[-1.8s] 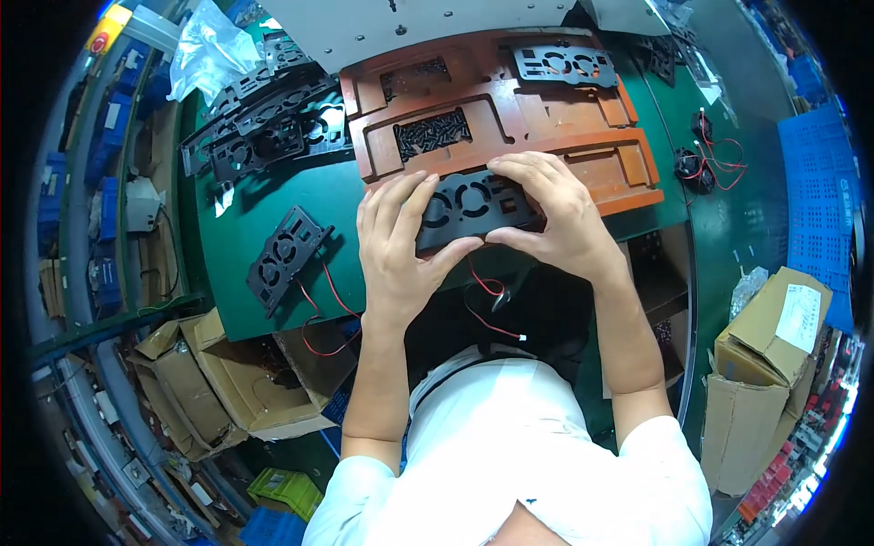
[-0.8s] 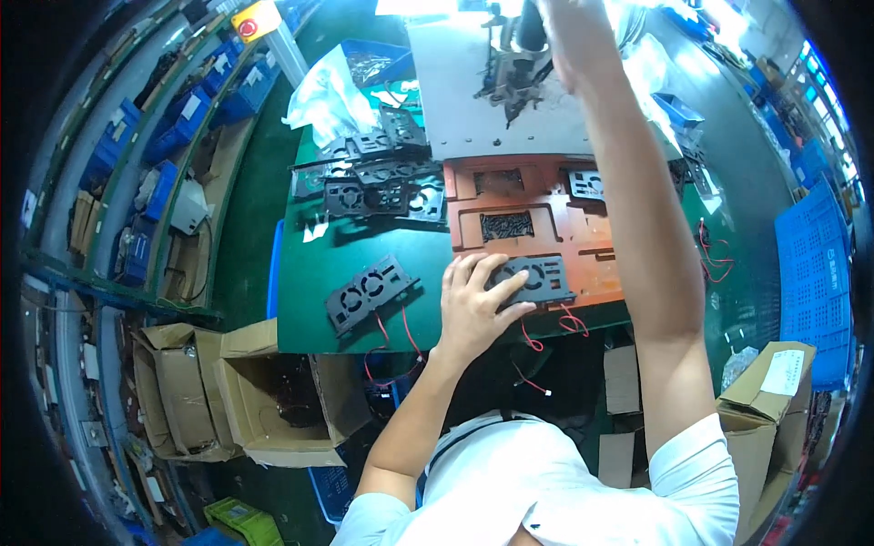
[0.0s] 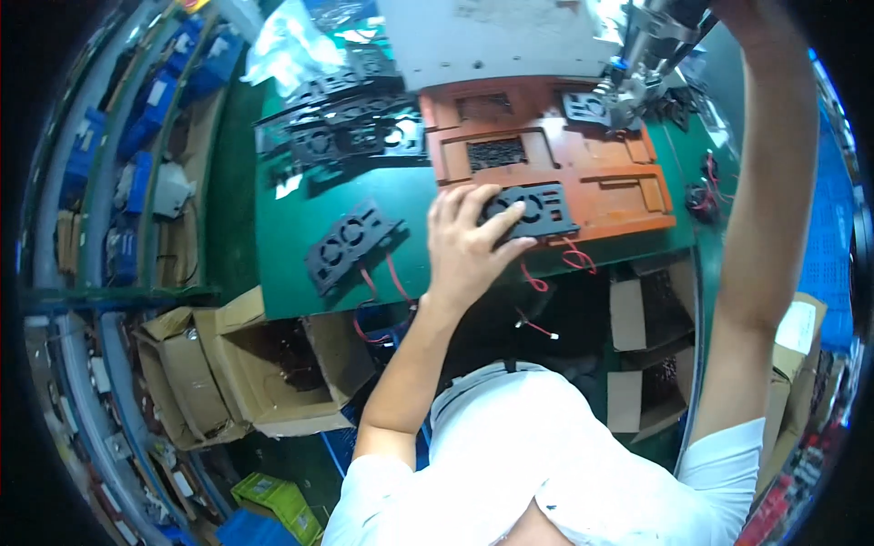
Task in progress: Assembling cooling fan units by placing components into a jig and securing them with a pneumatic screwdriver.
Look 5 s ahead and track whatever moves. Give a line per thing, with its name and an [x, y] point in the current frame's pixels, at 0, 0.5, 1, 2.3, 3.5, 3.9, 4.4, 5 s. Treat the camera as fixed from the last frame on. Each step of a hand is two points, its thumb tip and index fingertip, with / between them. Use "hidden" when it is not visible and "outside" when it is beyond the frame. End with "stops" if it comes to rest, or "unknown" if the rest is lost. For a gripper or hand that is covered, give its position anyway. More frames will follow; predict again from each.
pneumatic screwdriver: [604, 46] [608, 131] [605, 126] [591, 136] [568, 167] [569, 171] [548, 186] [553, 117]

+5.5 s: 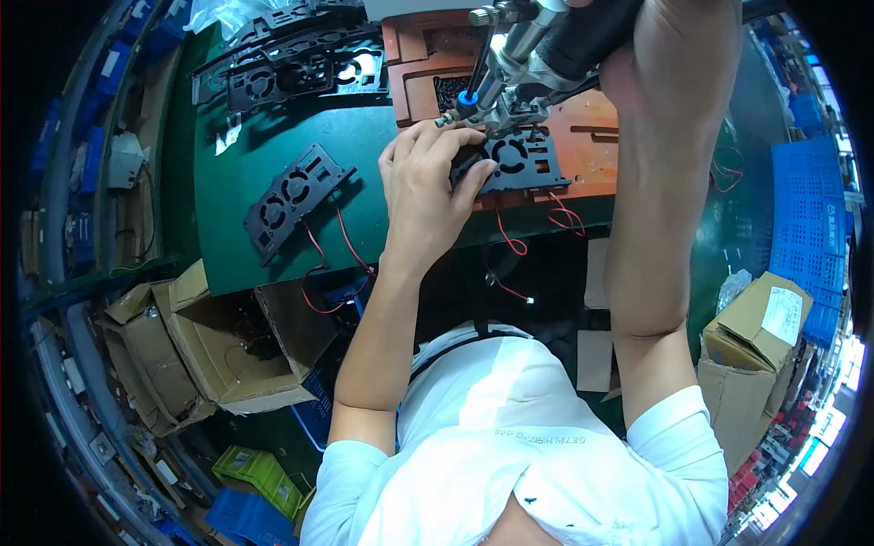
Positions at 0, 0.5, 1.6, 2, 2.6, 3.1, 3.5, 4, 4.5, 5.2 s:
black dual-fan bracket plate: [508, 161] [497, 165] [496, 168] [495, 167] [497, 158] [334, 161] [300, 183] stops
pneumatic screwdriver: [563, 52] [549, 64] [542, 93] [533, 102] outside outside outside stops
small black fan with red wire: hidden hidden hidden hidden hidden hidden [700, 130] [700, 130] [700, 130] [727, 128]
left hand: [485, 168]/[474, 140] [482, 187]/[454, 143] [471, 199]/[454, 177] [468, 199]/[450, 168] [479, 193]/[456, 128] [326, 209]/[272, 145] [248, 190]/[224, 153] unknown

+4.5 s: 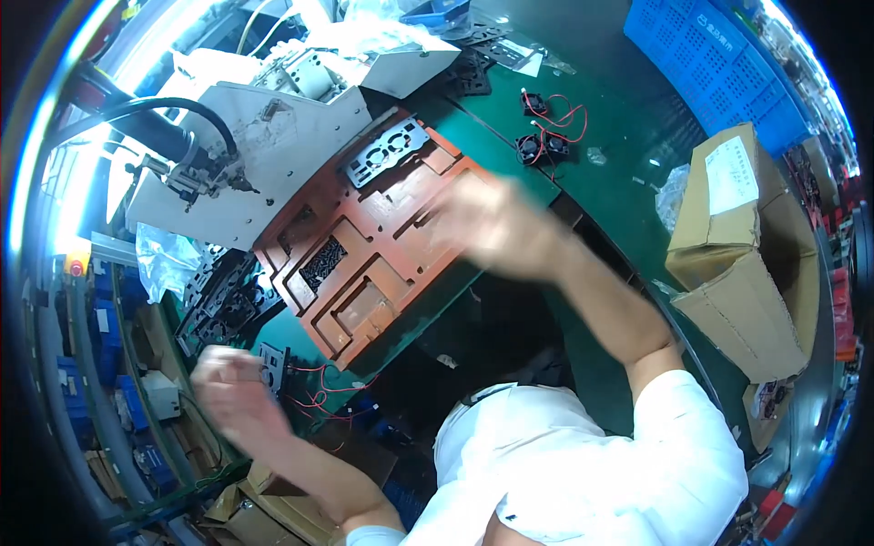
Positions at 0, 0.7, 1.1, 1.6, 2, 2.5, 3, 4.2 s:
small black fan with red wire: [530, 146] [530, 146] [532, 142] [559, 32] [446, 294] [380, 340] [437, 390] [401, 350]
small black fan with red wire: [554, 147] [554, 147] [565, 103] [576, 41] [466, 272] [394, 309] [462, 381] [427, 309]
small black fan with red wire: [534, 104] [545, 77] [462, 76] stops
left hand: [225, 394]/[229, 375] [505, 419]/[507, 395] [506, 416]/[511, 392] [455, 375]/[469, 351] [417, 334]/[406, 282] [411, 329]/[385, 294] [466, 388]/[454, 371] [417, 356]/[410, 338]
right hand: [447, 238]/[439, 215] [543, 89]/[527, 62] [547, 150]/[530, 129] [555, 49]/[566, 24] [469, 300]/[437, 254] [426, 313]/[397, 285] [478, 397]/[437, 361] [414, 348]/[403, 302]

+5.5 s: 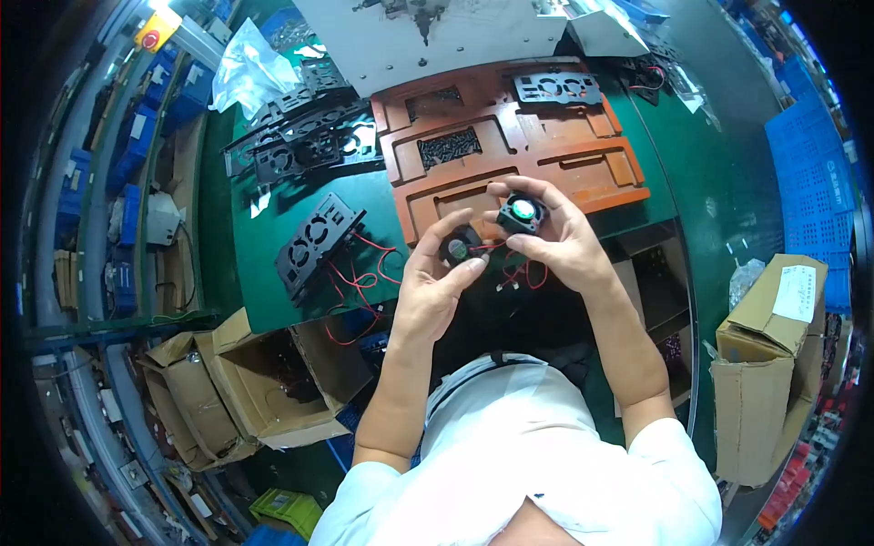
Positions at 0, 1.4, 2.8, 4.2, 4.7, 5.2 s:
black dual-fan bracket plate: [298, 154] [298, 154] [451, 220] [466, 236] [469, 229] [467, 225]
small black fan with red wire: [459, 247] [450, 204] [444, 211] stops
small black fan with red wire: [522, 212] [475, 196] [474, 204] stops
left hand: [475, 263]/[458, 210] [461, 228]/[469, 196] [401, 221]/[407, 203] [447, 233]/[424, 212] [449, 247]/[417, 207] [452, 260]/[417, 200]
right hand: [509, 240]/[505, 179] [490, 212]/[476, 178] [503, 222]/[506, 161] [504, 255]/[496, 203] [505, 249]/[496, 194] [507, 244]/[501, 189]

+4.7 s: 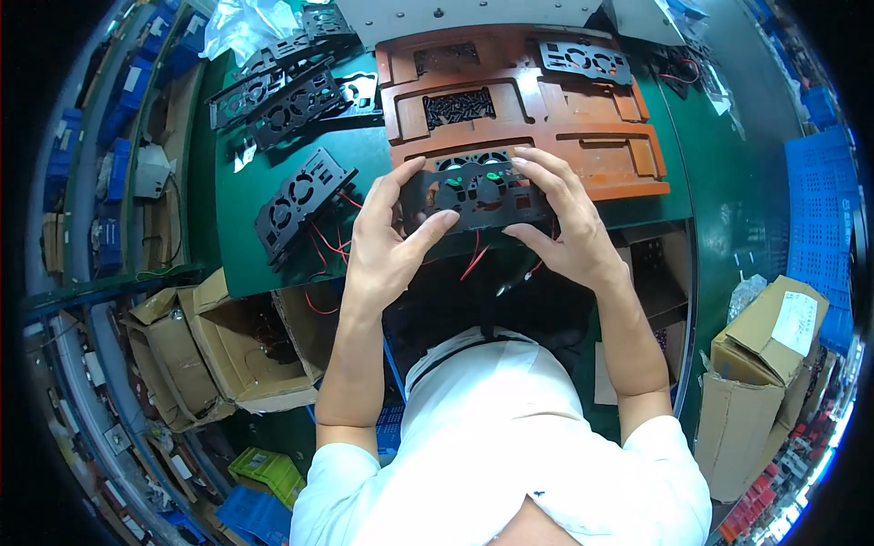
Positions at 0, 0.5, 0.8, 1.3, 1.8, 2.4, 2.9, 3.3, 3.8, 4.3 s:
black dual-fan bracket plate: [477, 198] [475, 194] [482, 194] [479, 191] [491, 144] [487, 140] [478, 175] [486, 175] [484, 171] [493, 178]
left hand: [452, 216]/[420, 167] [454, 230]/[421, 159] [454, 230]/[421, 154] [458, 232]/[422, 159] [445, 207]/[406, 145] [498, 427]/[531, 394] [457, 215]/[436, 164] [477, 215]/[458, 158] [490, 219]/[437, 142] [483, 217]/[471, 167]
right hand: [513, 225]/[513, 163] [516, 220]/[520, 159] [521, 224]/[528, 159] [523, 220]/[526, 152] [538, 185]/[544, 117] [536, 180]/[541, 113] [528, 202]/[513, 157] [524, 204]/[513, 156] [523, 202]/[527, 147] [520, 208]/[521, 157]

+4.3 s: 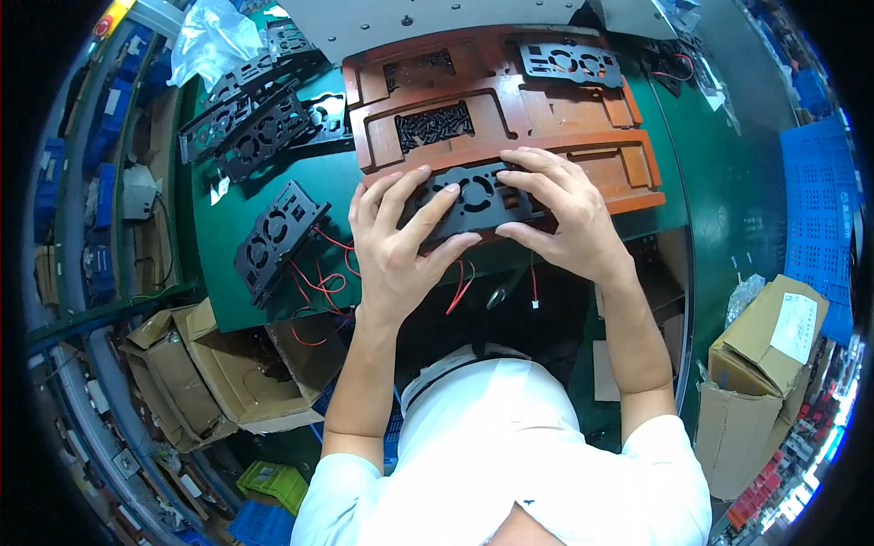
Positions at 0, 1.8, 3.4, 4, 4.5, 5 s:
pneumatic screwdriver: hidden [575, 52] [525, 103] [516, 135] [506, 170] [517, 177]

